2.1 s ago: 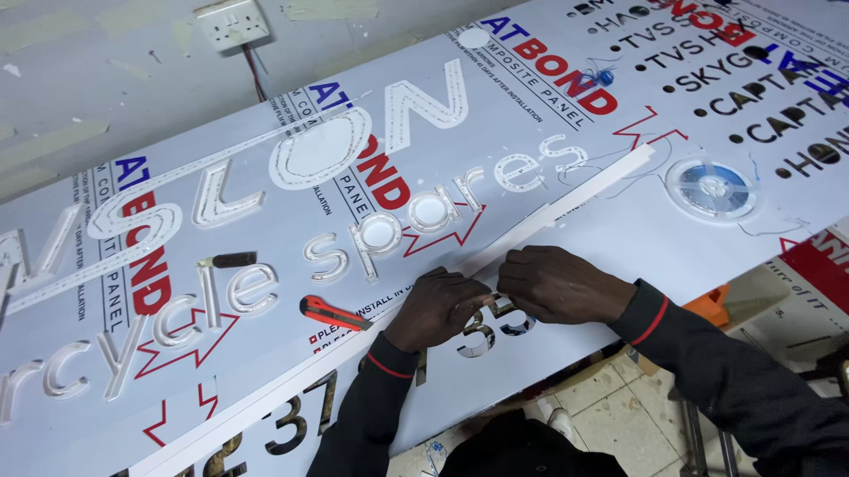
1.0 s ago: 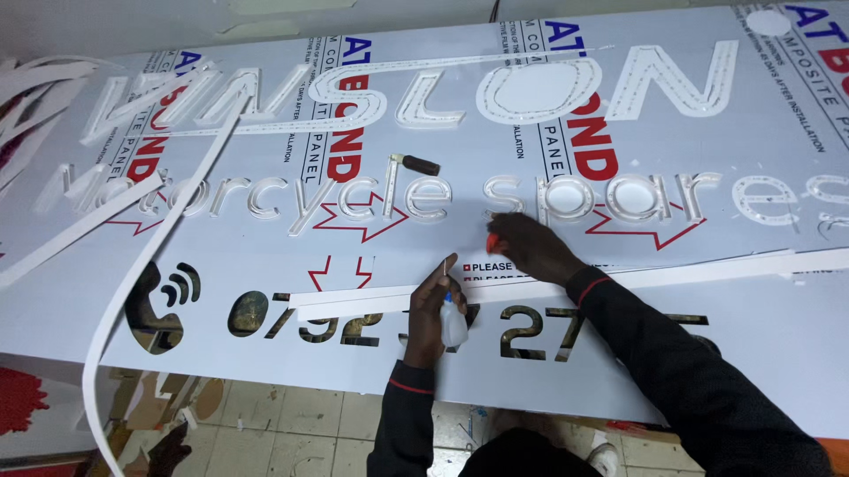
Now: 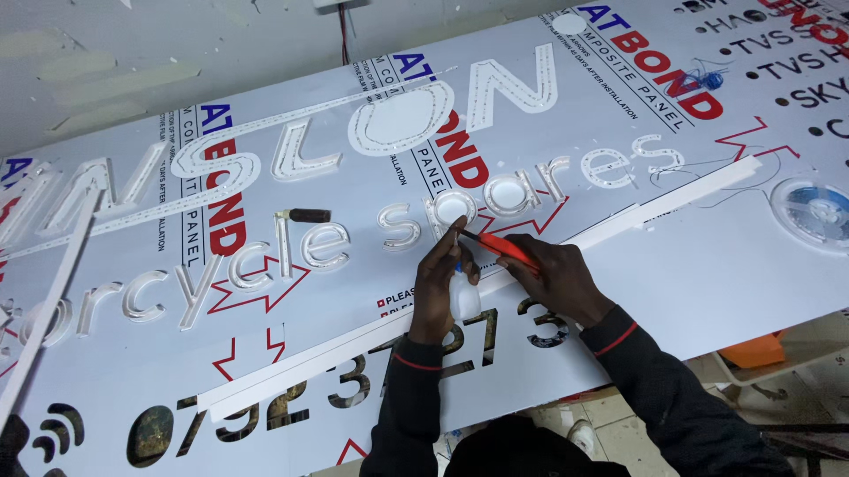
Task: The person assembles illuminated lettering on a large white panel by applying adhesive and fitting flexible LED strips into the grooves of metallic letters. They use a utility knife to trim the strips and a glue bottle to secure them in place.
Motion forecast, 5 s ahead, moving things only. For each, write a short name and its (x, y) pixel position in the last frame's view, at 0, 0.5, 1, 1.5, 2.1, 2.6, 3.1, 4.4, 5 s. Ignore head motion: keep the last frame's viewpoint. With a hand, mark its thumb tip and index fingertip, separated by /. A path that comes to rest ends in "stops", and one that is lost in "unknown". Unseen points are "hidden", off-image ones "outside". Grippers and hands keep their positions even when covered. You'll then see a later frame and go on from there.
orange utility knife: (504, 248) (505, 243) (500, 239) (502, 233) (580, 202) (495, 258) (492, 257) (502, 277) (487, 286)
white glue bottle with blue nozzle: (467, 297) (465, 302) (467, 302) (468, 296) (462, 322) (451, 324) (453, 323) (456, 329) (446, 340)
left hand: (458, 255)/(462, 223) (464, 261)/(470, 226) (467, 261)/(477, 226) (469, 253)/(479, 219) (467, 282)/(478, 249) (455, 282)/(469, 245) (457, 281)/(471, 243) (447, 289)/(461, 253) (446, 296)/(466, 264)
right hand: (505, 266)/(505, 249) (510, 259)/(509, 239) (508, 250)/(505, 233) (512, 247)/(511, 229) (579, 222)/(579, 196) (502, 275)/(497, 251) (500, 271)/(496, 251) (518, 286)/(507, 265) (499, 293)/(493, 273)

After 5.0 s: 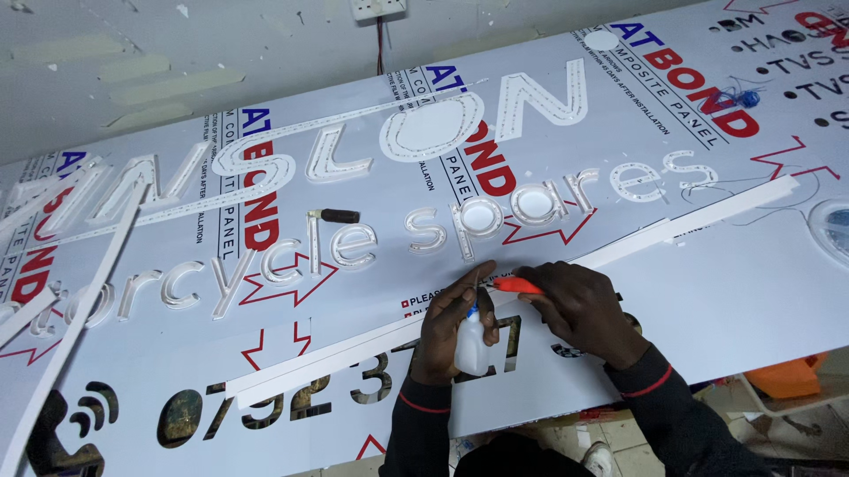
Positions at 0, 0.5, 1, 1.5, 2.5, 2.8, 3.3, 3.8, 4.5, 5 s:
orange utility knife: (519, 286) (552, 279) (559, 262) (624, 279) (812, 253) (811, 255) (809, 251) (820, 251) (821, 249) (807, 280)
white glue bottle with blue nozzle: (470, 343) (468, 346) (475, 354) (494, 340) (706, 266) (689, 268) (696, 273) (704, 271) stops
pair of long flat white strips: (509, 297) (509, 297) (509, 297) (509, 297) (509, 297) (509, 297) (509, 297) (509, 297) (520, 285) (594, 257)
left hand: (472, 300)/(493, 269) (471, 303)/(491, 268) (482, 312)/(503, 277) (494, 296)/(505, 265) (721, 259)/(732, 257) (716, 269)/(710, 264) (731, 273)/(717, 260) (680, 281)/(669, 252) (613, 262)/(618, 233) (645, 244)/(656, 221)
right hand: (525, 300)/(519, 280) (557, 295)/(546, 274) (555, 279)/(549, 256) (617, 296)/(611, 291) (796, 277)/(790, 261) (794, 276)/(789, 262) (795, 272)/(791, 259) (800, 275)/(806, 259) (802, 272)/(805, 258) (738, 240)/(731, 213)

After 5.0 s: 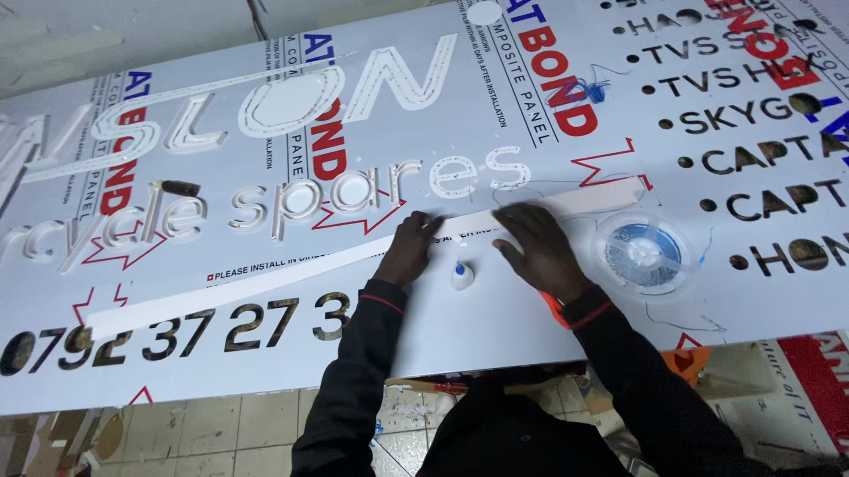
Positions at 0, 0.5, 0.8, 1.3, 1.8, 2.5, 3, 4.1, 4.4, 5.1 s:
white glue bottle with blue nozzle: (462, 276) (462, 276) (462, 276) (462, 276) (462, 276) (314, 305) (143, 280) (93, 297) (72, 316) (30, 342)
pair of long flat white strips: (371, 252) (466, 174) (698, 94) (748, 131) (748, 131) (748, 131) hidden hidden hidden hidden
left hand: (434, 243)/(448, 221) (399, 214)/(397, 176) (412, 222)/(412, 192) (417, 261)/(417, 233) (429, 285)/(431, 264) (310, 341)/(313, 326) (155, 315)/(162, 305) (33, 309)/(38, 326) (16, 334)/(38, 334) (44, 351)/(63, 334)
right hand: (494, 249)/(494, 222) (523, 191)/(522, 162) (718, 146)/(734, 114) (658, 204)/(667, 182) (546, 277)/(542, 246) (299, 316)/(316, 299) (128, 286)/(145, 280) (79, 306)/(101, 291) (53, 326)/(83, 313) (14, 348)/(30, 333)

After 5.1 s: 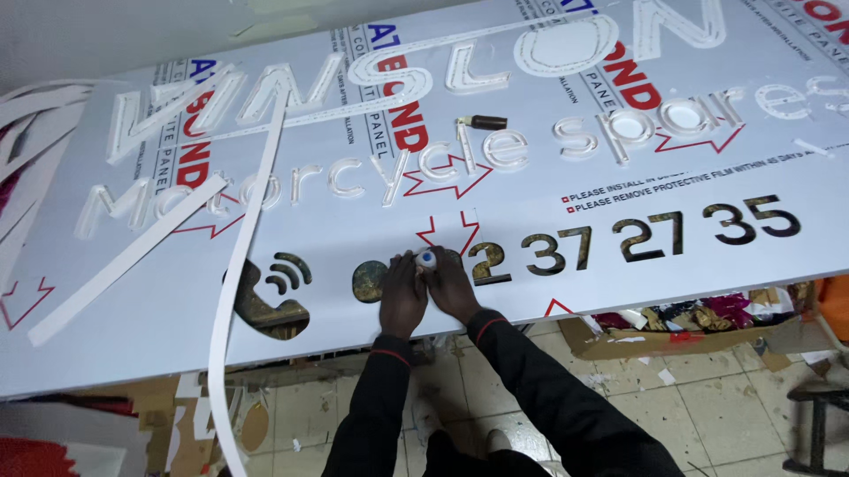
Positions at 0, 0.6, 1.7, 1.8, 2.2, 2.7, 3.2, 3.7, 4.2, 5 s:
white glue bottle with blue nozzle: (426, 260) (418, 267) (45, 319) (40, 320) outside (27, 319) (28, 319) outside (54, 323) (162, 393)
bunch of thin flexible white strips: hidden hidden hidden hidden outside outside outside outside outside (128, 380)
left hand: (424, 272)/(422, 260) (383, 344)/(386, 299) outside outside outside outside outside outside outside (138, 368)/(149, 358)
right hand: (413, 265)/(420, 251) (413, 267)/(426, 259) (57, 328)/(68, 313) (51, 329)/(69, 316) (4, 334)/(27, 327) (37, 332)/(58, 323) (34, 332)/(54, 320) (3, 331)/(27, 318) (60, 332)/(80, 323) (152, 391)/(200, 356)

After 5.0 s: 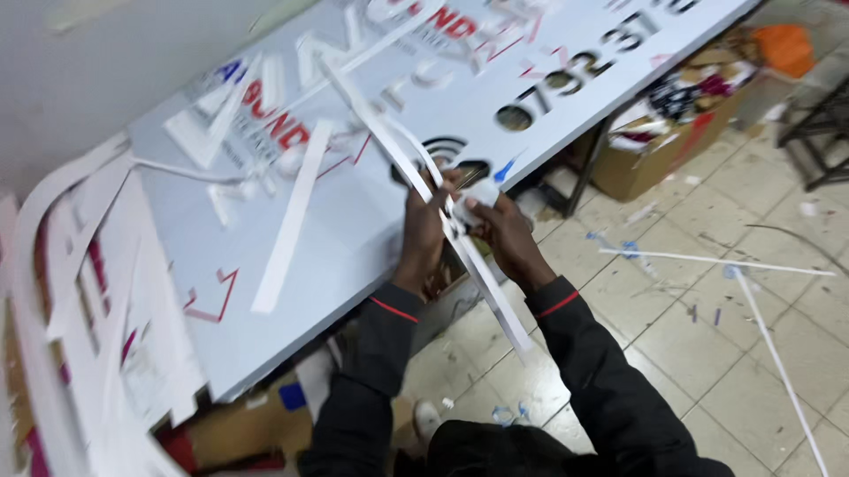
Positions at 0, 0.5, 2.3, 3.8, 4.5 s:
white glue bottle with blue nozzle: (480, 196) (664, 216) (755, 350) outside outside
bunch of thin flexible white strips: (444, 205) (580, 135) (734, 305) outside outside
left hand: (452, 186)/(457, 173) (587, 116)/(589, 96) (715, 280)/(729, 266) outside outside
right hand: (467, 204)/(466, 189) (635, 230)/(644, 205) (756, 355)/(760, 348) outside outside

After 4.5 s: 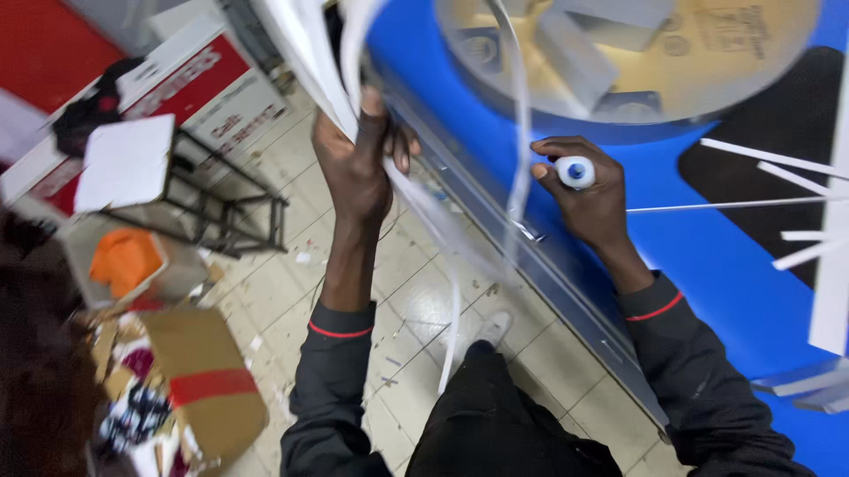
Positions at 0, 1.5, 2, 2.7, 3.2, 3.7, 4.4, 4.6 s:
white glue bottle with blue nozzle: (574, 172) outside (825, 140) (555, 208) (312, 307) outside outside outside
bunch of thin flexible white strips: (371, 139) (820, 230) (735, 203) (449, 277) (260, 403) outside outside outside
left hand: (377, 102)/(385, 109) outside/(833, 189) (719, 222)/(720, 200) (446, 314)/(444, 296) (273, 470)/(252, 441) outside unknown
right hand: (534, 171)/(539, 158) outside (789, 137)/(797, 137) (527, 207)/(528, 196) (297, 289)/(282, 296) outside outside outside

